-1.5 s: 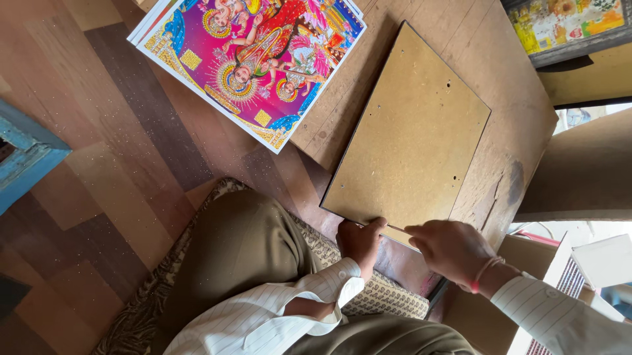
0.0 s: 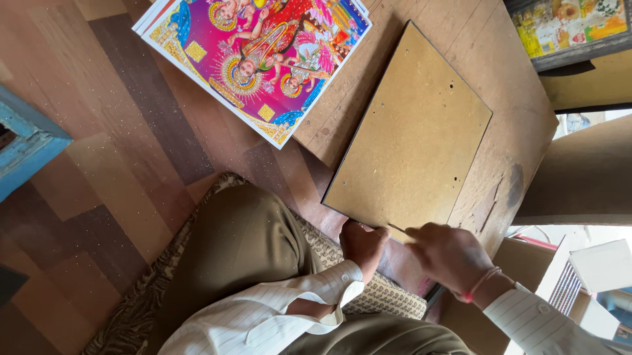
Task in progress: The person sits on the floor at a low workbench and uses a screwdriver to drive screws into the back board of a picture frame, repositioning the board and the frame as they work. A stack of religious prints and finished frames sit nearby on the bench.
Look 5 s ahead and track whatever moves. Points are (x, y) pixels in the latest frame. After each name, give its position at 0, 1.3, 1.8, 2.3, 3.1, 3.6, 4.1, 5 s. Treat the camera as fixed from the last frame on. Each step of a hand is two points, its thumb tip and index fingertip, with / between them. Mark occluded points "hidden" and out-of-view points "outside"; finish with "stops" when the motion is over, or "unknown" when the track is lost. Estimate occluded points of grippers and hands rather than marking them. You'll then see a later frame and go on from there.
right hand: (418, 249)/(413, 230) (410, 232)/(414, 242) (418, 238)/(414, 233) (411, 245)/(407, 234) (416, 232)/(409, 232) (419, 246)/(415, 239) (412, 236)/(413, 233) (402, 224)/(407, 217)

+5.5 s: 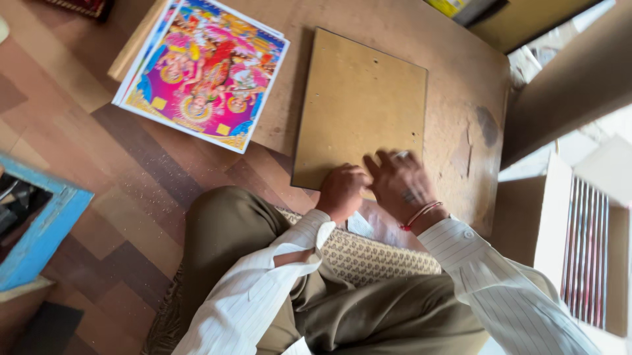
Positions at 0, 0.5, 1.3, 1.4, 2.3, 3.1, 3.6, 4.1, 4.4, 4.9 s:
black-handled screwdriver: (386, 183) (385, 176) (377, 171) (378, 169) (366, 228) (375, 233) (375, 233) (372, 236) (371, 237) (373, 230)
left hand: (361, 188)/(364, 188) (365, 185)/(365, 180) (358, 176)/(351, 176) (359, 183)/(353, 177) (341, 176)/(345, 171) (346, 174)/(345, 175) (348, 179)/(348, 178) (347, 180)/(347, 180) (345, 179)/(345, 179) (350, 175)/(348, 173)
right hand: (371, 179)/(372, 158) (381, 179)/(388, 145) (368, 174)/(377, 152) (369, 171)/(375, 149) (371, 189)/(369, 193) (380, 188)/(377, 193) (380, 189)/(376, 193) (379, 190)/(374, 195) (378, 191)/(375, 196) (383, 186)/(381, 191)

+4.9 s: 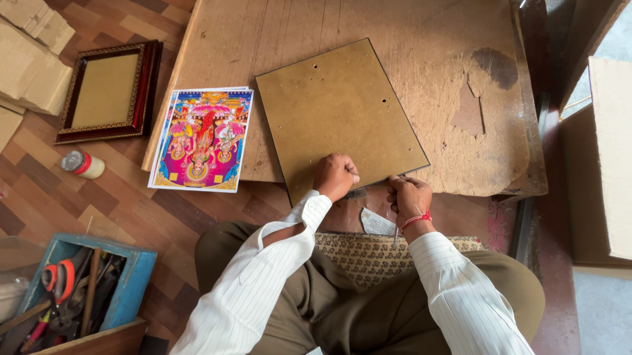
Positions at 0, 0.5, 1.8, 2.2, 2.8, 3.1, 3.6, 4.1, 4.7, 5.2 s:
black-handled screwdriver: (397, 225) (416, 189) (400, 187) (400, 188) (400, 190) (400, 190) (400, 189) (416, 182) stops
left hand: (356, 177)/(352, 175) (357, 193)/(357, 170) (382, 171)/(384, 176) (382, 172)/(387, 176) (383, 174)/(385, 179) (384, 175)/(386, 180) stops
right hand: (392, 176)/(393, 181) (435, 162)/(435, 161) (402, 195)/(401, 185) (401, 193)/(401, 187) (401, 194)/(401, 187) (400, 193)/(400, 186) (402, 193)/(401, 188) (426, 178)/(420, 184) (418, 185)/(416, 185) (417, 181)/(411, 184)

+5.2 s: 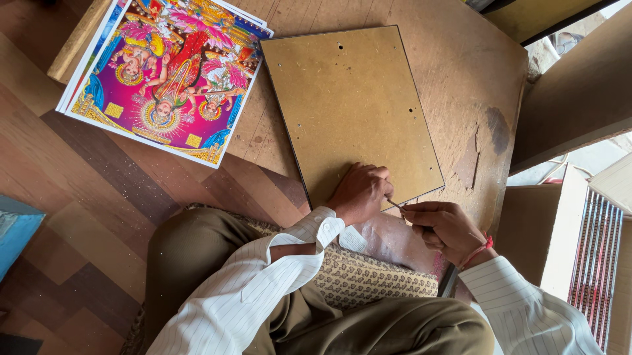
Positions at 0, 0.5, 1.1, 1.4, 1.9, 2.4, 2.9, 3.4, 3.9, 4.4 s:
black-handled screwdriver: (407, 212) (407, 213) (409, 198) (409, 196) (409, 192) (407, 219) (401, 220) (401, 218) (402, 216) (408, 209)
right hand: (412, 215)/(402, 213) (411, 217)/(403, 213) (389, 201)/(391, 197) (388, 200)/(389, 197) (388, 196)/(391, 187) (413, 233)/(410, 217) (404, 229)/(402, 218) (405, 224)/(404, 216) (402, 225)/(400, 212) (418, 206)/(406, 209)

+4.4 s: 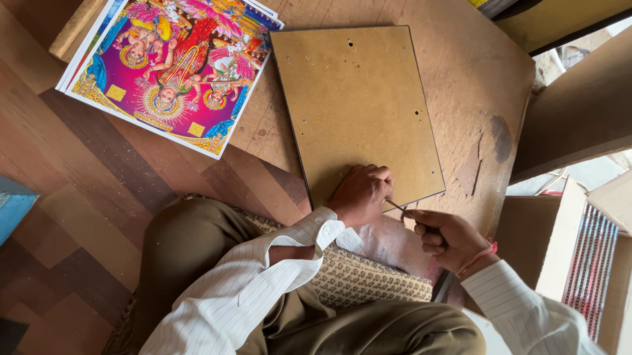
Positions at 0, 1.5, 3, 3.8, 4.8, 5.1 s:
black-handled screwdriver: (408, 213) (423, 206) (402, 221) (402, 218) (410, 214) (409, 211)
right hand: (418, 210)/(406, 212) (426, 211)/(422, 205) (401, 228)/(400, 217) (402, 227)/(401, 215) (411, 220)/(405, 208) (411, 217)/(405, 207)

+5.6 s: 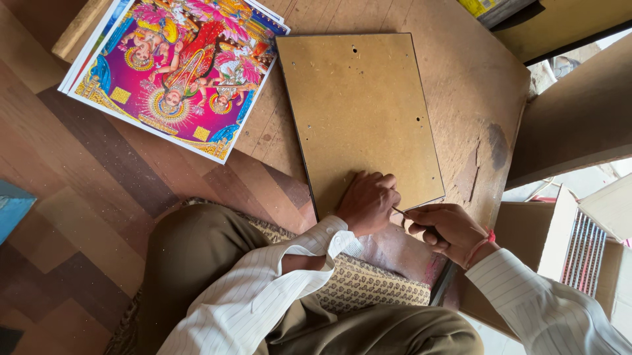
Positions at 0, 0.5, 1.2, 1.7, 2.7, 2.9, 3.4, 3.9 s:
left hand: (387, 203)/(389, 210) (377, 196)/(384, 203) (379, 203)/(385, 206) (381, 205)/(388, 207) (383, 200)/(388, 207) (384, 208)/(387, 209) stops
right hand: (416, 213)/(407, 216) (411, 223)/(407, 215) (414, 221)/(404, 211) (413, 211)/(407, 214) (420, 214)/(413, 219) (420, 211)/(412, 217) (417, 226)/(410, 218) (420, 219)/(416, 210)

